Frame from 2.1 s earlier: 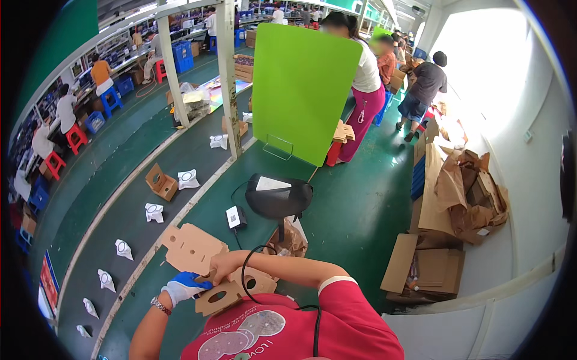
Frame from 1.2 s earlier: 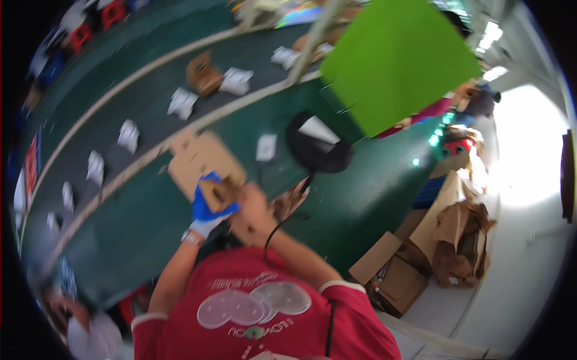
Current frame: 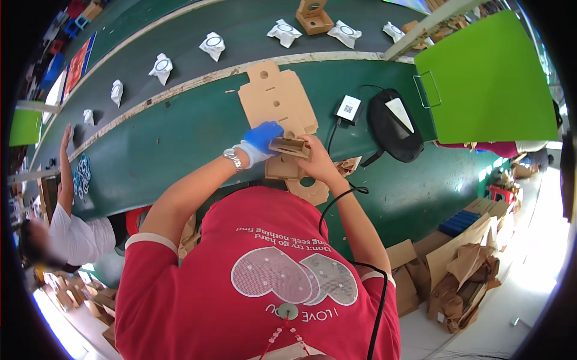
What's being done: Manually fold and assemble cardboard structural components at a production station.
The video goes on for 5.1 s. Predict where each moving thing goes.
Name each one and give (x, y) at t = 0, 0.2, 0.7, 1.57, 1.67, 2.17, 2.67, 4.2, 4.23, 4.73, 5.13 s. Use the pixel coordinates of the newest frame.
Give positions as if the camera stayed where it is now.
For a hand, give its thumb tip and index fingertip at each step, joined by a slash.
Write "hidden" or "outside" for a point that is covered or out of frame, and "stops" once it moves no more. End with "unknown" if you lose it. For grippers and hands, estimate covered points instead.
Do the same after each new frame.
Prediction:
brown die-cut cardboard box: (288, 153) (288, 154) (263, 94) (295, 22) stops
brown die-cut cardboard box: (279, 110) (279, 110) (279, 110) (284, 122) (285, 124) (328, 128) (320, 165) (324, 232) (323, 230) (282, 189) (270, 139)
left hand: (280, 149)/(281, 135) (281, 147)/(282, 138) (253, 110)/(250, 102) (293, 193)/(288, 172) (297, 184)/(283, 166) (253, 128)/(278, 126) (271, 139)/(271, 128) (297, 168)/(296, 160) (301, 174)/(297, 162) (294, 143)/(300, 130) (283, 161)/(270, 130)
right hand: (298, 158)/(299, 141) (294, 148)/(298, 138) (299, 130)/(309, 117) (311, 179)/(320, 160) (311, 177)/(321, 161) (317, 140)/(308, 153) (353, 110)/(317, 113) (319, 178)/(320, 167) (318, 178)/(319, 164) (334, 129)/(339, 132) (310, 152)/(302, 131)

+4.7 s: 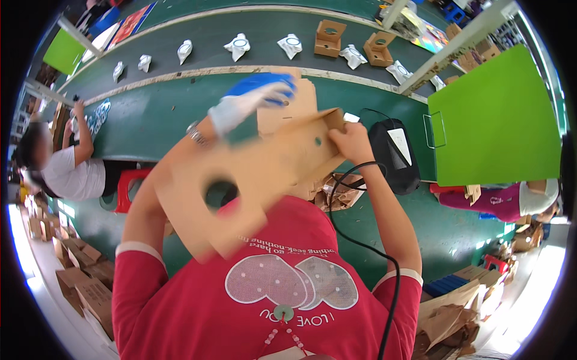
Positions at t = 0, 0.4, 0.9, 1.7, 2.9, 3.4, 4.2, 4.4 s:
brown die-cut cardboard box: (270, 166) (270, 98) (289, 126) (297, 156) (302, 193) (289, 152) (289, 148) (292, 149)
left hand: (293, 123)/(302, 117) (278, 133)/(277, 110) (274, 137)/(294, 132) (284, 158)/(290, 144) (296, 178)/(294, 161) (280, 121)/(287, 125) (308, 167)/(299, 137) (311, 163)/(296, 133)
right hand: (334, 134)/(339, 140) (304, 134)/(305, 124) (317, 164)/(322, 139) (312, 153)/(300, 153) (298, 180)/(305, 168) (306, 150)/(311, 148) stops

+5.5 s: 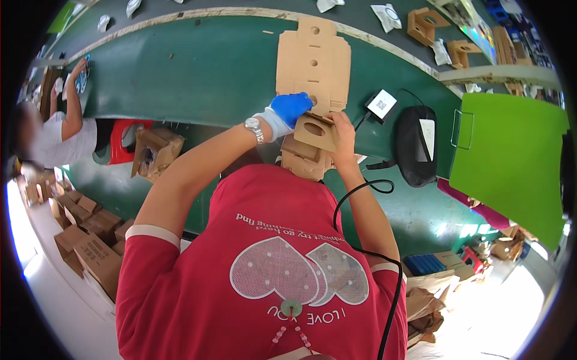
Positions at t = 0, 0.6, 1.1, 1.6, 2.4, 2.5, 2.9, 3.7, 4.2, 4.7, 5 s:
brown die-cut cardboard box: (311, 144) (299, 39) outside stops
brown die-cut cardboard box: (314, 79) (314, 79) (314, 79) (311, 89) (298, 99) (294, 109) (305, 122) (309, 149) (304, 176) (302, 188) (302, 189)
left hand: (308, 122)/(309, 110) (265, 56)/(263, 53) (279, 5)/(274, 0) (294, 147)/(295, 133) (225, 33)/(260, 37) (235, 40)/(253, 41) (291, 108)/(282, 82) (292, 105)/(297, 96) (288, 103)/(295, 93) (297, 140)/(295, 120) (294, 127)/(286, 121)
right hand: (322, 128)/(327, 117) (315, 100)/(336, 88) (321, 152)/(333, 140) (314, 149)/(335, 130) (326, 133)/(318, 147) (325, 144)/(300, 155) (324, 112)/(334, 85) (340, 111)/(322, 106) (333, 112)/(316, 106) (302, 144)/(302, 126) (303, 128)/(309, 113)

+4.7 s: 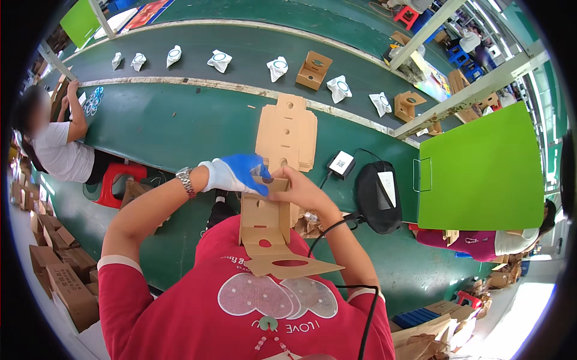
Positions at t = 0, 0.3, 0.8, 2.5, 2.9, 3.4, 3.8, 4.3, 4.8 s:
brown die-cut cardboard box: (267, 216) (266, 220) (278, 136) (275, 188) (273, 219) (273, 196) (280, 166) (273, 173) (266, 181)
left hand: (266, 189)/(265, 175) (264, 181)/(258, 177) (274, 186)/(277, 149) (259, 178)/(252, 158) (261, 184)/(265, 188) (269, 167)/(271, 162) (277, 191)/(262, 143) (288, 184)/(276, 151) (260, 180)/(262, 149)
right hand: (269, 193)/(271, 180) (271, 182)/(276, 170) (288, 168)/(284, 172) (291, 177)/(286, 176) (282, 185)/(276, 189) (277, 184)/(279, 180) (291, 168)/(298, 167) (290, 172)/(296, 170) (277, 170)/(276, 166)

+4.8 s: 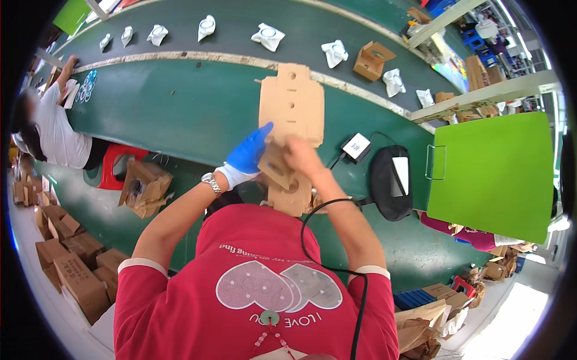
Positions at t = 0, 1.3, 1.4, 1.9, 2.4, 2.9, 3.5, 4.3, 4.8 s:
brown die-cut cardboard box: (279, 164) (289, 142) (299, 95) (345, 48) stops
brown die-cut cardboard box: (291, 117) (291, 117) (291, 117) (291, 117) (289, 136) (294, 138) (320, 148) (278, 183) (279, 194)
left hand: (272, 162)/(275, 130) (273, 136)/(273, 123) (283, 96)/(284, 90) (298, 67)/(293, 56) (271, 178)/(276, 171) (278, 169)/(281, 167) (256, 105)/(289, 124) (261, 151)/(261, 123) (270, 154)/(270, 132)
right hand: (289, 151)/(289, 147) (300, 145)/(311, 134) (314, 144)/(329, 136) (291, 182)/(309, 169) (293, 188)/(310, 175) (300, 179)/(317, 170) (329, 147)/(324, 166) (295, 173)/(311, 140) (302, 165)/(295, 157)

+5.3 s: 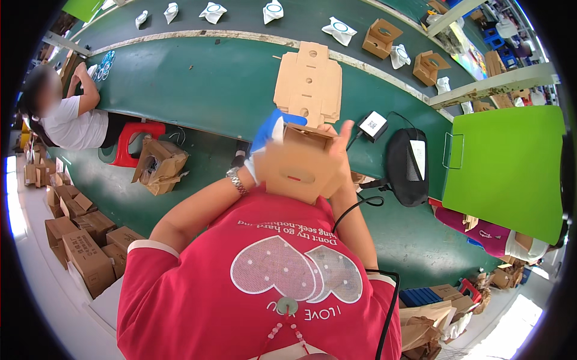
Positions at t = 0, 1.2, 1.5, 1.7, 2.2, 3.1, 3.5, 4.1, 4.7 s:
brown die-cut cardboard box: (302, 162) (325, 103) (281, 102) (299, 114) (296, 150) (305, 146) (296, 167) (293, 166) (320, 124)
left hand: (292, 131)/(297, 123) (306, 151)/(311, 109) (284, 124)/(293, 105) (292, 126)/(303, 115) (272, 153)/(287, 144) (286, 135)/(279, 113) (268, 127)/(284, 134) (290, 138)/(284, 134) (330, 149)/(326, 99)
right hand: (338, 123)/(319, 130) (320, 126)/(316, 128) (312, 148)/(338, 122) (297, 162)/(338, 131) (319, 156)/(316, 134) (320, 138)/(326, 137) (318, 158)/(307, 152) (299, 149)/(300, 145) (319, 132)/(325, 130)

